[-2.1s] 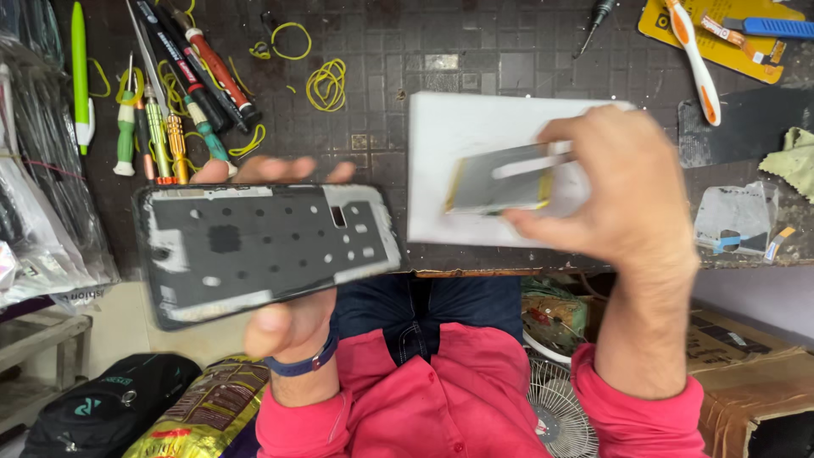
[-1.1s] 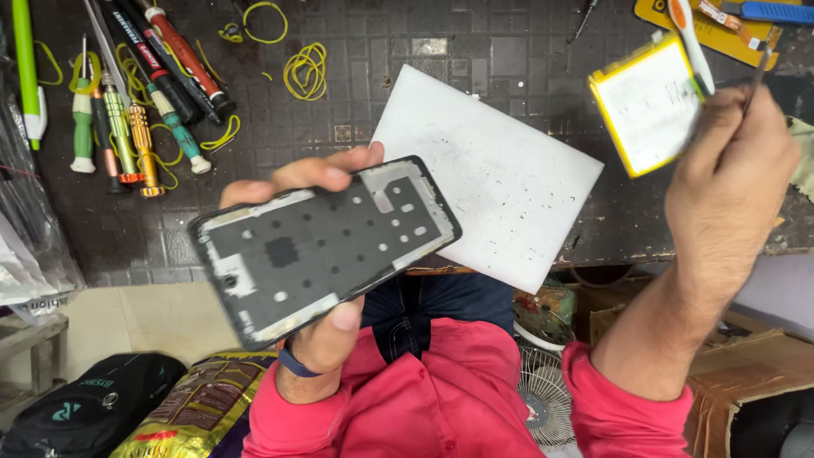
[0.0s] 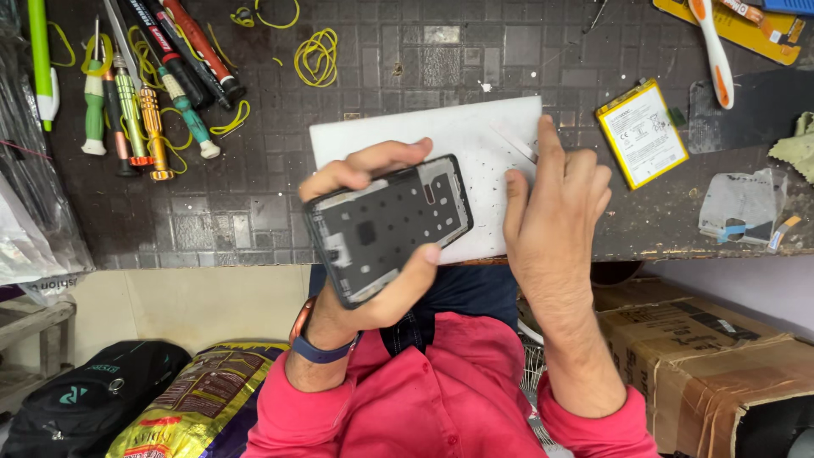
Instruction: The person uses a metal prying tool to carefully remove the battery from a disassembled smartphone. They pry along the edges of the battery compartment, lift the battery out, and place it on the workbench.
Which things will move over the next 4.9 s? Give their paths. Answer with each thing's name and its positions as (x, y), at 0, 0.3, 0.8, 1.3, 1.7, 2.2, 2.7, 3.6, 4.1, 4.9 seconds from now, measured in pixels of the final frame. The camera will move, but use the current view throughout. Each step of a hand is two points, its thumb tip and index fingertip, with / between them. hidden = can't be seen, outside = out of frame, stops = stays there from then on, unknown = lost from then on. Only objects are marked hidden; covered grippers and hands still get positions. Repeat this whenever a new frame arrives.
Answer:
black smartphone frame: (389, 226) (393, 208) (393, 213) (391, 210) (390, 211) (390, 210) (392, 210) (391, 208) (392, 207) (373, 204)
white foam pad: (430, 184) (445, 175) (445, 175) (445, 175) (445, 175) (445, 175) (445, 175) (445, 175) (445, 175) (457, 182)
metal tweezers prying tool: (519, 146) (589, 173) (554, 235) (549, 251) (549, 252) (547, 256) (524, 272) (515, 257) (519, 265) (557, 187)
left hand: (431, 242)/(363, 190) (413, 224)/(365, 171) (409, 231)/(373, 178) (409, 231)/(373, 178) (408, 230)/(371, 179) (408, 232)/(371, 178) (411, 230)/(373, 179) (413, 226)/(373, 178) (414, 227)/(373, 178) (381, 225)/(339, 164)
right hand: (517, 177)/(547, 123) (582, 180)/(583, 170) (517, 213)/(543, 210) (512, 226)/(538, 227) (515, 226)/(539, 230) (510, 226)/(530, 229) (495, 236)/(513, 240) (492, 220)/(510, 224) (494, 222)/(513, 230) (499, 256)/(576, 162)

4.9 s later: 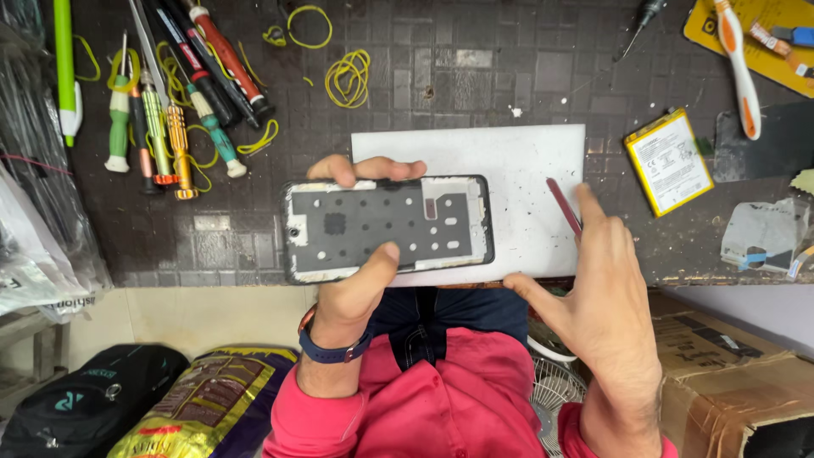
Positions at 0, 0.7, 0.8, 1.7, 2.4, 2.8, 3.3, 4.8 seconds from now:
black smartphone frame: (388, 228) (380, 245) (391, 238) (428, 219) stops
white foam pad: (468, 204) (559, 14) (520, 63) stops
metal tweezers prying tool: (566, 209) (688, 43) (709, 36) (591, 251) (566, 271) (586, 249) (581, 256) (547, 287)
left hand: (394, 247)/(354, 188) (393, 262)/(350, 208) (406, 253)/(373, 200) (441, 243)/(414, 188) stops
right hand: (507, 275)/(586, 186) (625, 67)/(668, 36) (650, 77)/(685, 31) (547, 228)/(569, 226) (526, 234)/(549, 236) (537, 218)/(563, 221) (534, 225)/(561, 228) (521, 248)/(541, 253)

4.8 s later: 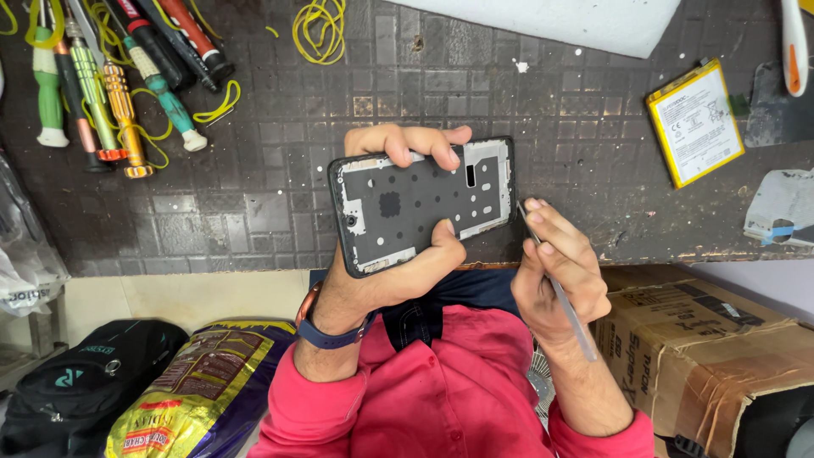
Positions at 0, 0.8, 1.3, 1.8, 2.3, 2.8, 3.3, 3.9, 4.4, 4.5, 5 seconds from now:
metal tweezers prying tool: (556, 280) (539, 276) (635, 272) (538, 186) (521, 172) (572, 171) (530, 159) (550, 161) (506, 165) (509, 167) (526, 148)
left hand: (442, 227)/(409, 167) (443, 225)/(411, 169) (443, 228)/(411, 172) (443, 234)/(409, 176) (443, 234)/(410, 177) (440, 233)/(407, 175) (440, 235)/(407, 177) (433, 228)/(398, 149) (433, 228)/(398, 156) stops
right hand: (528, 235)/(550, 243) (519, 225)/(530, 235) (579, 241)/(588, 229) (512, 193)/(527, 191) (522, 184)/(532, 187) (554, 175)/(550, 184) (521, 174)/(531, 178) (523, 177)/(533, 163) (510, 171)/(517, 162) (507, 171)/(514, 162) (510, 160)/(520, 153)

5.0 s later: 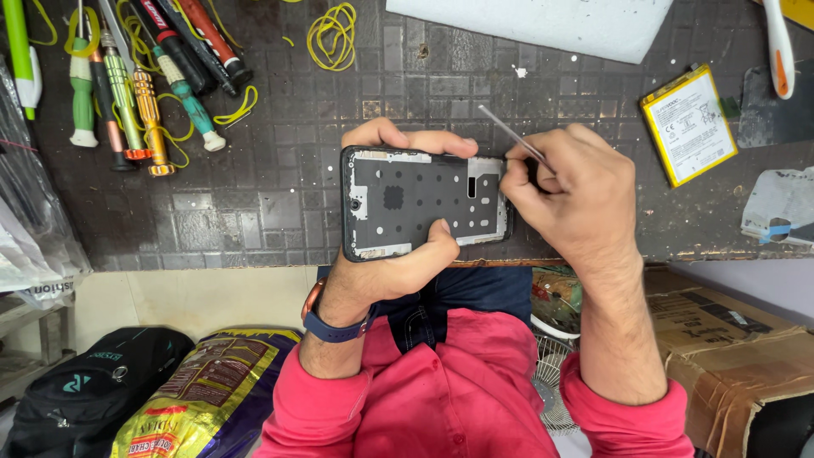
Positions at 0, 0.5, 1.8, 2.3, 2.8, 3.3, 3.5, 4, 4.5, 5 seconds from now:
black smartphone frame: (425, 202) (425, 201) (433, 174) (442, 176) stops
metal tweezers prying tool: (529, 149) (555, 142) (588, 277) (563, 328) (571, 313) (565, 314) (564, 315) (549, 320) (544, 301) (560, 317)
left hand: (436, 223)/(404, 152) (435, 220)/(402, 152) (432, 104)/(402, 86) (459, 137)/(405, 82) (459, 137)/(405, 83) (462, 137)/(404, 81) stops
right hand: (513, 161)/(523, 153) (528, 156)/(532, 144) (539, 251)/(574, 247) (525, 294)/(556, 298) (533, 281)/(564, 291) (526, 277)/(558, 288) (525, 277)/(557, 289) (515, 279)/(546, 291) (513, 257)/(541, 273) (521, 276)/(555, 293)

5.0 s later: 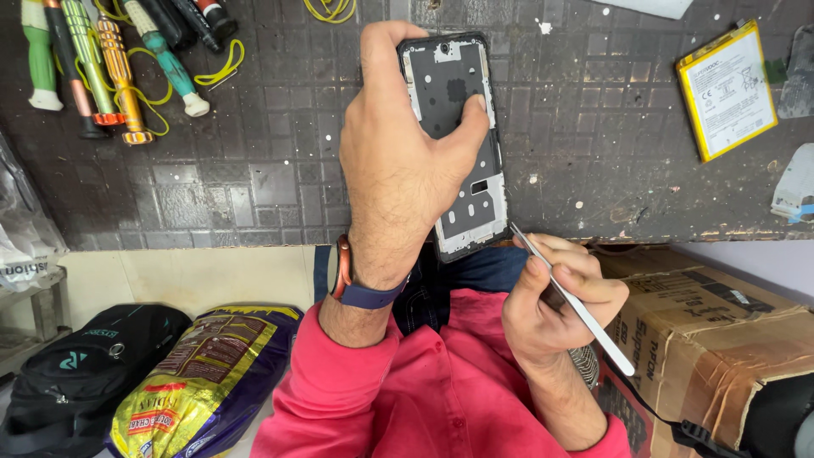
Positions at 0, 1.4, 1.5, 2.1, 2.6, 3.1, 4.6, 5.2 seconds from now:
metal tweezers prying tool: (572, 299) (562, 277) (567, 287) (569, 263) (636, 224) (516, 172) (507, 158) (499, 162)
right hand: (532, 255)/(567, 274) (525, 227)/(554, 246) (526, 235)/(555, 254) (522, 208)/(553, 231) (602, 191)/(600, 208) (506, 186)/(526, 197) (505, 179)/(530, 192) (501, 182)/(520, 180)

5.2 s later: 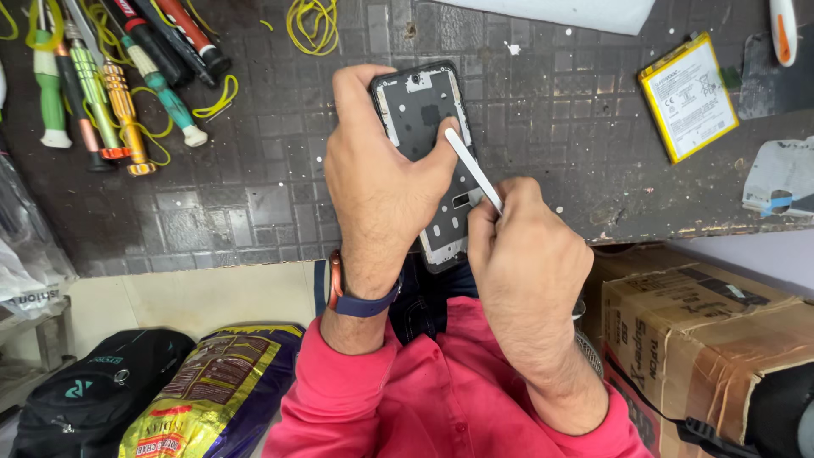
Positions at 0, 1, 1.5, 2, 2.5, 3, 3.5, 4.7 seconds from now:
metal tweezers prying tool: (482, 181) (558, 165) (608, 161) (558, 258) (543, 267) (523, 278) (520, 276) (575, 199)
right hand: (486, 199)/(504, 197) (554, 187)/(550, 198) (588, 188)/(598, 172) (522, 228)/(549, 235) (511, 232)/(527, 238) (502, 236)/(521, 251) (499, 228)/(517, 247) (522, 169)/(553, 164)

